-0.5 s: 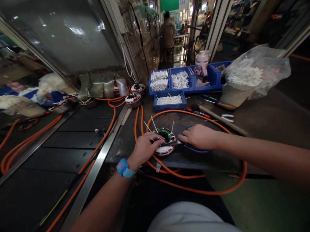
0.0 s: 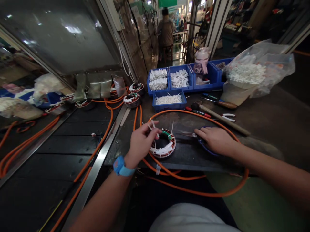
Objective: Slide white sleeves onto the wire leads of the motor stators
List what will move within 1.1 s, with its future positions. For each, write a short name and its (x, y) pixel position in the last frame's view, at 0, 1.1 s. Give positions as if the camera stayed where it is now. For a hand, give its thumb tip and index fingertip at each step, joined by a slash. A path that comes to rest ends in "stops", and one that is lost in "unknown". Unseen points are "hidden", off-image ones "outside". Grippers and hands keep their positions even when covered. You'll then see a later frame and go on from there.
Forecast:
blue-handled scissors: (198, 138) (179, 134)
white zip tie offcuts: (153, 130) (130, 124)
left hand: (159, 130)/(160, 125) (134, 118)/(139, 119)
right hand: (201, 138)/(194, 133) (181, 131)/(176, 129)

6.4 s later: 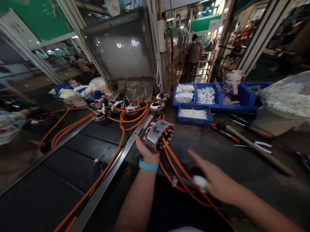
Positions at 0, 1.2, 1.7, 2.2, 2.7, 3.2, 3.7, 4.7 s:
motor stator with orange cable: (159, 135) (153, 121) stops
left hand: (137, 135)/(151, 129) (152, 137)/(149, 130) (157, 147)/(157, 141) (155, 147)/(155, 143) (154, 147)/(155, 141) (154, 146)/(155, 141) stops
right hand: (200, 177)/(191, 154) (178, 150)/(174, 147) unknown

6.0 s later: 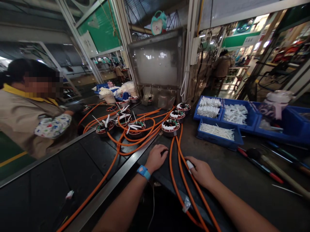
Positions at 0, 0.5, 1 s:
left hand: (166, 152)/(168, 150) (161, 131)/(159, 123) (151, 126)/(151, 121)

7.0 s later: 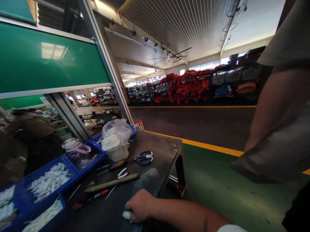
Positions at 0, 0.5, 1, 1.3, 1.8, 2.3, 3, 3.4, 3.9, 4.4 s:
right hand: (126, 220)/(128, 213) (127, 221)/(128, 212) (136, 218)/(133, 219) (130, 219)/(128, 215) outside outside outside outside outside unknown

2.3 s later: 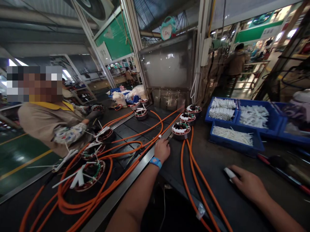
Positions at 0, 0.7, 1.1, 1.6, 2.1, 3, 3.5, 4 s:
motor stator with orange cable: (141, 113) (141, 113) (141, 113) (141, 113) (141, 113) (134, 114) (135, 122) (136, 133)
left hand: (168, 145)/(170, 142) (168, 145)/(170, 140) (169, 145)/(171, 140) (170, 146)/(171, 140) (163, 136)/(160, 132) (142, 116)/(139, 114) (143, 125)/(141, 125) (137, 124)/(140, 129)

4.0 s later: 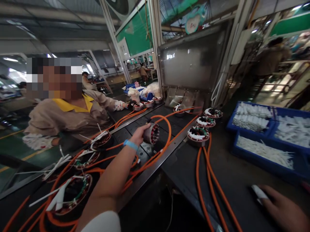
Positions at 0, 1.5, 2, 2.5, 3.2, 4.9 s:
motor stator with orange cable: (152, 133) (268, 195) stops
motor stator with orange cable: (72, 194) (72, 194) (72, 194) (65, 204) (60, 205) hidden
left hand: (152, 124)/(154, 129) (116, 144)/(118, 141) (144, 179)/(146, 169) (89, 199)/(77, 192) (65, 185)/(51, 181) outside
right hand: (259, 195)/(254, 189) (250, 226)/(235, 209) outside (146, 215)/(143, 212) (197, 184)/(194, 179) unknown

